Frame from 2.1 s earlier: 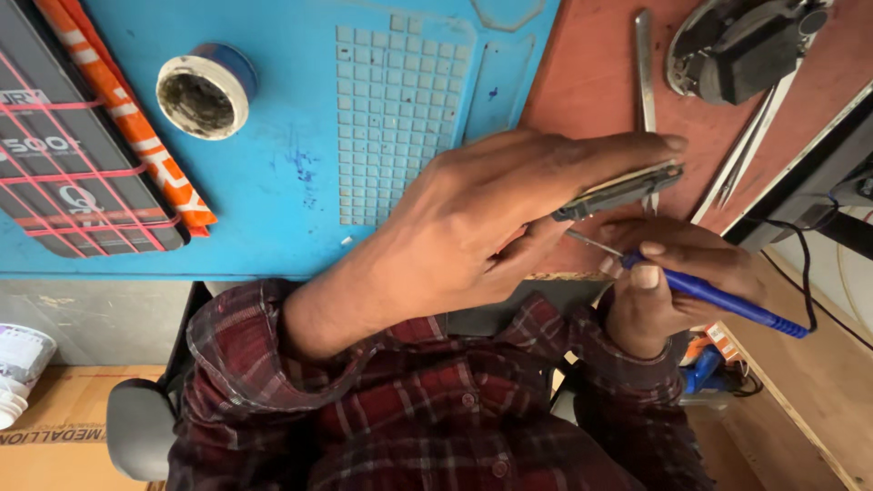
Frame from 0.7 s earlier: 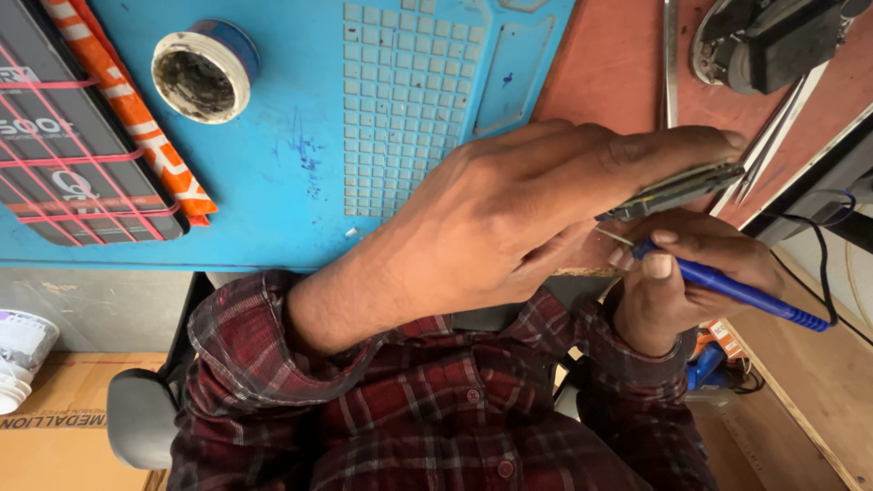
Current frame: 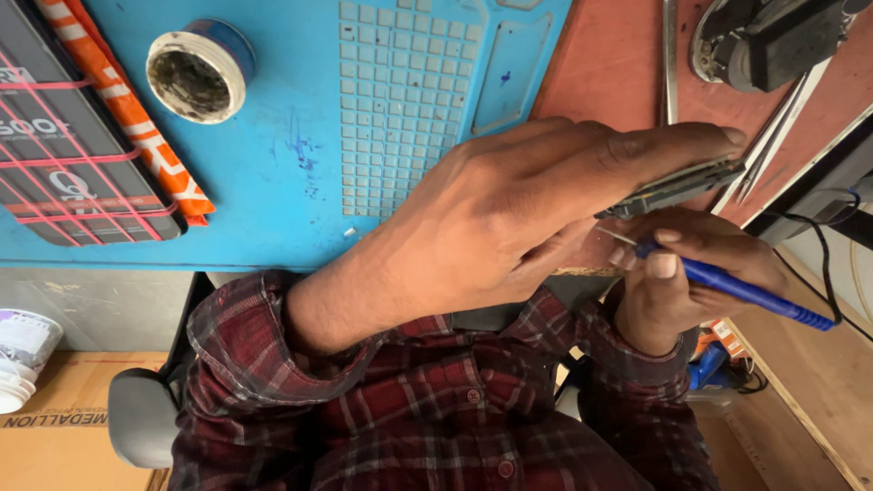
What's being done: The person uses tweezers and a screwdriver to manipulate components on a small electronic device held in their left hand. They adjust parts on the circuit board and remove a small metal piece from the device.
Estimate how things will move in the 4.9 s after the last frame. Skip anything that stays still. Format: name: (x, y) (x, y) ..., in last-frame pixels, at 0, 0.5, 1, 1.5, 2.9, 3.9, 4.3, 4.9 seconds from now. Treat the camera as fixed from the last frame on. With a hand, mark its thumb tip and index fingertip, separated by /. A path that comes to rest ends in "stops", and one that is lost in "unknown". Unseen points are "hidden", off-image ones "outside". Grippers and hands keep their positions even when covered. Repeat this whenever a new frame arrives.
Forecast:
opened black mobile phone: (666, 190) (666, 188) (670, 187) (664, 184) (654, 178) (613, 160) (617, 161) (606, 155)
blue soldering iron: (713, 277) (713, 277) (713, 277) (715, 277) (724, 277) (733, 291) (736, 293) (759, 292)
left hand: (614, 264)/(669, 165) (604, 265)/(669, 162) (615, 266)/(682, 162) (616, 267)/(672, 164) (604, 251)/(655, 157) (596, 185)/(642, 130) (595, 188)/(645, 134) (584, 185)/(633, 119)
right hand: (664, 253)/(681, 237) (663, 251)/(682, 234) (664, 254)/(683, 239) (665, 254)/(685, 234) (697, 255)/(710, 239) (697, 252)/(713, 263) (700, 253)/(717, 262) (724, 254)/(745, 266)

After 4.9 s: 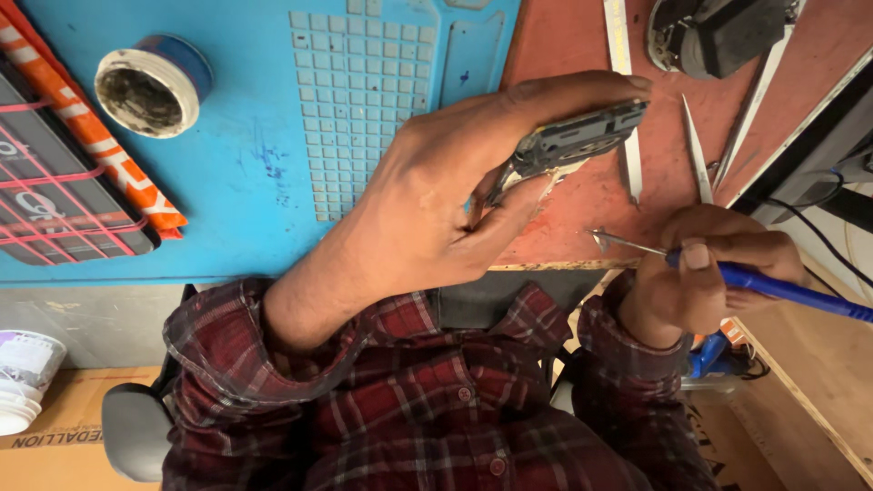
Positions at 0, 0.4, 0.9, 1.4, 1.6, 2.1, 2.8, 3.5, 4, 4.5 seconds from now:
blue soldering iron: (737, 276) (732, 275) (732, 276) (742, 280) (740, 278) (684, 278) (662, 276) stops
right hand: (701, 239)/(723, 250) (692, 237)/(711, 254) (695, 239)/(712, 254) (723, 243)/(739, 240) (716, 243)/(731, 248) (660, 265)/(679, 244) (621, 257)/(643, 241) stops

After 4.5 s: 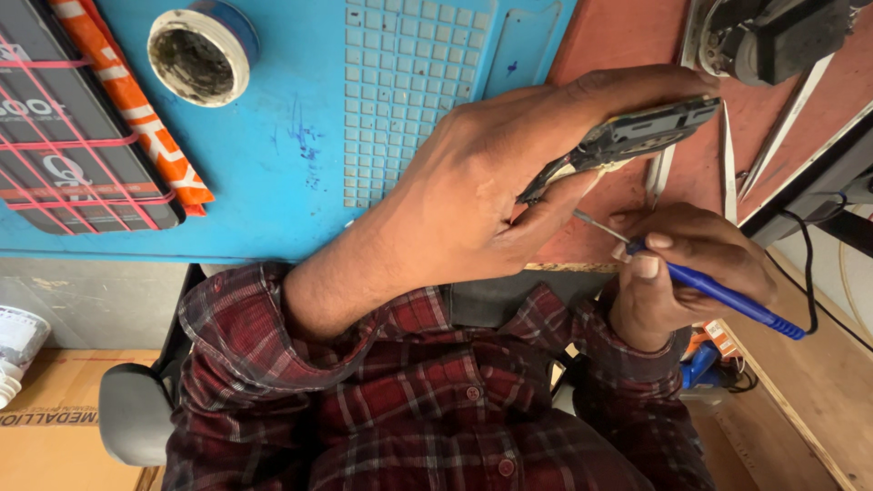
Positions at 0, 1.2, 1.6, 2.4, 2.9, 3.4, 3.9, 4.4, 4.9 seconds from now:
left hand: (577, 169)/(643, 112) (577, 164)/(640, 114) (580, 169)/(644, 112) (581, 166)/(646, 108) (581, 167)/(643, 112) (584, 174)/(645, 114) (586, 173)/(647, 113) (592, 178)/(650, 117) (597, 182)/(653, 120)

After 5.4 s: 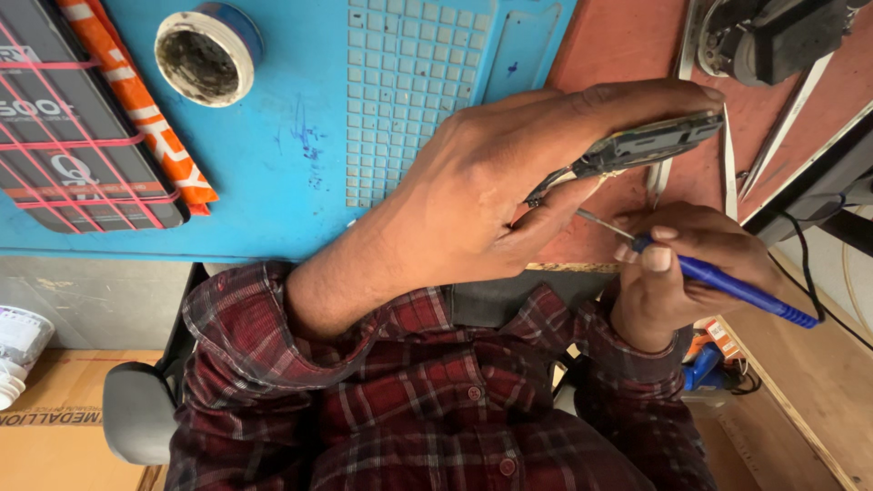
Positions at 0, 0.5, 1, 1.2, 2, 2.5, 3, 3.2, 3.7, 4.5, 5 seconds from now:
opened black mobile phone: (629, 153) (616, 146) (599, 138) (594, 136) (581, 127) (582, 129) (536, 124) (523, 110) (545, 118) (613, 144) (612, 139)
blue soldering iron: (696, 269) (709, 270) (635, 285) (634, 293) (671, 290) (671, 291) (726, 281) (744, 285) (758, 259) (705, 269) (699, 262)
left hand: (605, 182)/(655, 120) (596, 171)/(648, 112) (571, 170)/(631, 89) (569, 166)/(629, 85) (558, 156)/(605, 71) (562, 157)/(604, 75) (540, 150)/(561, 45) (539, 134)/(553, 31) (543, 151)/(569, 64) (590, 163)/(647, 101) (580, 158)/(636, 109)
right hand: (660, 244)/(678, 235) (685, 252)/(693, 239) (613, 258)/(628, 274) (608, 269)/(627, 279) (640, 269)/(659, 262) (642, 273)/(659, 262) (703, 269)/(730, 262) (737, 269)/(753, 260) (772, 247)/(758, 250) (677, 240)/(702, 237) (664, 231)/(690, 228)

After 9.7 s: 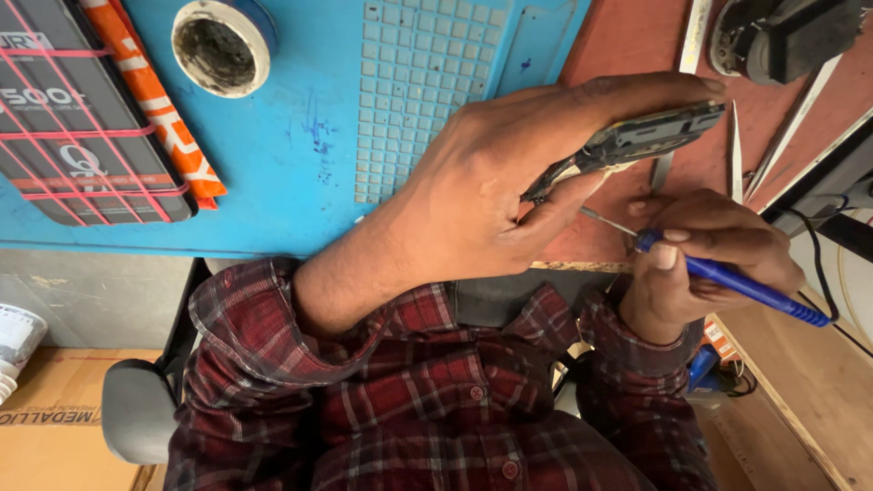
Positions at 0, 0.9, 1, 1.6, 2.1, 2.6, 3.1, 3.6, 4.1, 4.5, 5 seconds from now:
blue soldering iron: (703, 269) (700, 271) (701, 271) (699, 273) (712, 276) (702, 273) (701, 273) (701, 272) (700, 272) (704, 273) (750, 282)
right hand: (662, 235)/(690, 234) (660, 241)/(685, 237) (659, 241)/(685, 236) (657, 243)/(685, 238) (682, 251)/(702, 243) (663, 243)/(688, 238) (659, 241)/(685, 237) (659, 239)/(687, 236) (659, 239)/(685, 235) (663, 246)/(690, 237) (718, 291)/(738, 260)

